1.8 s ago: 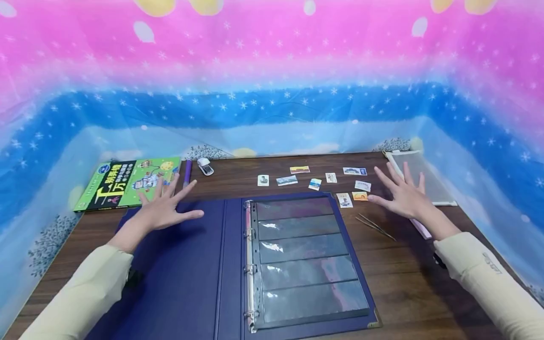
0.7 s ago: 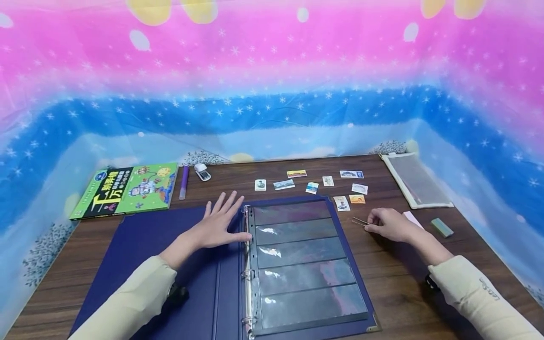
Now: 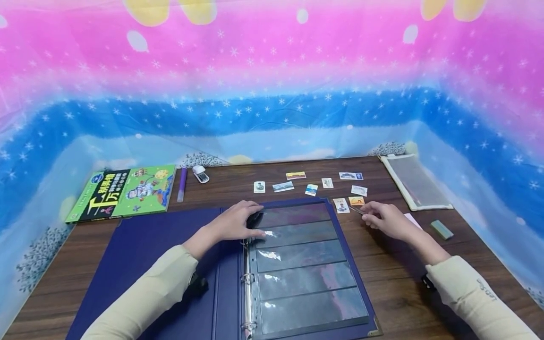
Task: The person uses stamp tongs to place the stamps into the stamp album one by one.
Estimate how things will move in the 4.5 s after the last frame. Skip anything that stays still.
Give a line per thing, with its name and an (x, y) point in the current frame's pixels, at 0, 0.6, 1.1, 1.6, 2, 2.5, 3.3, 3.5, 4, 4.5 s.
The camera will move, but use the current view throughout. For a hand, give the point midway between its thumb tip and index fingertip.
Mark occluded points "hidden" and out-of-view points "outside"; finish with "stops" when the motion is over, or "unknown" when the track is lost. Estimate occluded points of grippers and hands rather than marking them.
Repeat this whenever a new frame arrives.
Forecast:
metal stamp tongs: (360, 212) (351, 199) (345, 189) (352, 178) (337, 180) (314, 173) (311, 173) (309, 173) (304, 172) (302, 174)
right hand: (352, 212) (346, 199) (339, 188) (347, 178) (331, 180) (307, 172) (307, 174) (305, 173) (300, 173) (297, 175)

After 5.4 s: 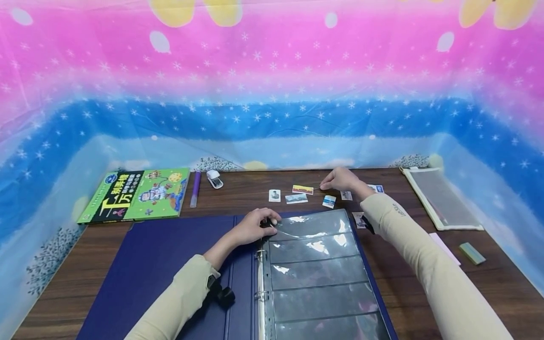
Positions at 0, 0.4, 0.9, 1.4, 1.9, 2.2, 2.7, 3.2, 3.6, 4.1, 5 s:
metal stamp tongs: (321, 185) (323, 183) (315, 187) (309, 205) (305, 213) (305, 215) (303, 219) (302, 220) (301, 215) (293, 195) (287, 190)
wide yellow and red stamp: (303, 189) (306, 186) (297, 192) (292, 213) (289, 223) (288, 226) stops
right hand: (314, 186) (317, 181) (311, 186) (304, 202) (301, 209) (299, 211) (297, 215) (297, 216) (297, 213) (289, 192) (282, 188)

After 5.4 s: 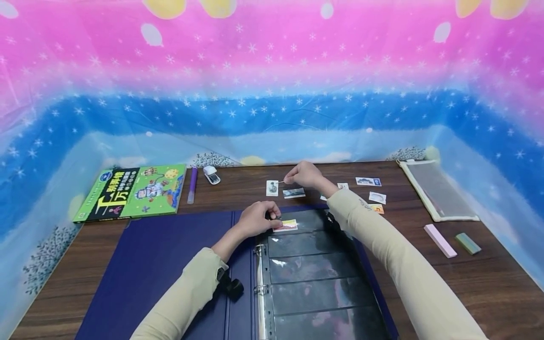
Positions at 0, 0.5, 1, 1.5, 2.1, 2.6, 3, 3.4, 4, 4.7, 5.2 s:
metal stamp tongs: (284, 181) (306, 186) (317, 202) (316, 205) (316, 209) (317, 211) (317, 213) (317, 205) (317, 186) (346, 185) (356, 186)
white stamp with dark green figure: (272, 188) (293, 194) (304, 210) (305, 214) (306, 220) stops
left hand: (276, 219) (276, 218) (276, 218) (276, 218) (276, 218) (275, 218) (276, 218) (278, 217) (286, 215) (302, 214) (301, 214)
right hand: (280, 180) (301, 184) (311, 198) (311, 202) (309, 206) (311, 208) (311, 209) (312, 201) (313, 184) (338, 186) (349, 182)

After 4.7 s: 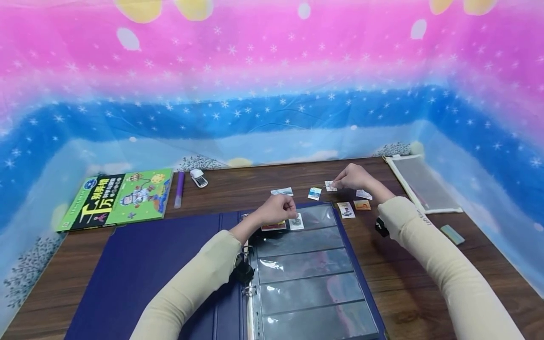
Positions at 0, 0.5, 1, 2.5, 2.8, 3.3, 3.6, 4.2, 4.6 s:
metal stamp tongs: (332, 183) (343, 183) (341, 184) (337, 184) (337, 170) (320, 199) (322, 202) (323, 203) (324, 207)
small cream stamp with faint picture: (331, 186) (331, 186) (329, 188) (324, 189) (323, 175) (308, 206) (311, 210) (313, 214) (315, 218)
right hand: (325, 184) (336, 180) (335, 182) (331, 181) (331, 171) (315, 194) (318, 198) (317, 200) (318, 203)

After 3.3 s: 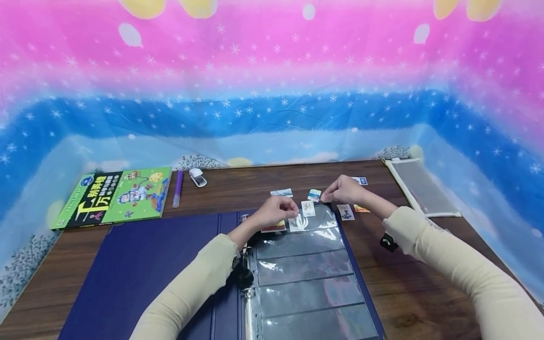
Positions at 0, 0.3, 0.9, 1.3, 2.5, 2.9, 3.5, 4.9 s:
metal stamp tongs: (320, 200) (322, 203) (323, 205) (324, 209) (336, 194) (331, 186) (324, 189) (297, 207)
small cream stamp with faint picture: (308, 208) (311, 212) (313, 216) stops
small blue and white stamp: (314, 195) (314, 195) (314, 195) (314, 195) (314, 195) (314, 195) (314, 195) (284, 214)
left hand: (292, 212) (292, 212) (292, 212) (292, 212) (270, 235) (263, 242) (262, 243) (265, 237)
right hand: (315, 196) (318, 200) (318, 202) (318, 205) (329, 191) (324, 184) (317, 186) (291, 204)

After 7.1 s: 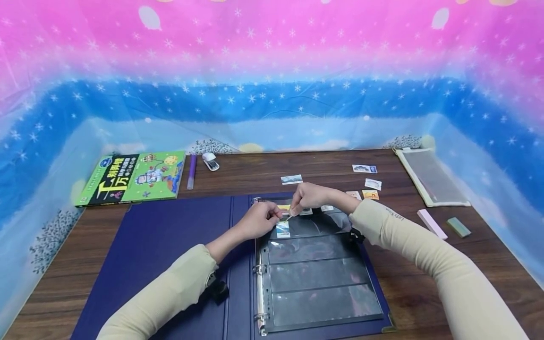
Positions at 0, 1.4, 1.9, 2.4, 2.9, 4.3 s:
metal stamp tongs: (290, 215) (366, 187) (362, 190) (354, 177) (310, 201) (308, 214)
white and orange stamp with dark figure: (354, 195) (354, 195) (355, 199) (347, 188) (300, 208) (302, 227)
right hand: (286, 212) (358, 184) (351, 187) (344, 177) (305, 199) (302, 211)

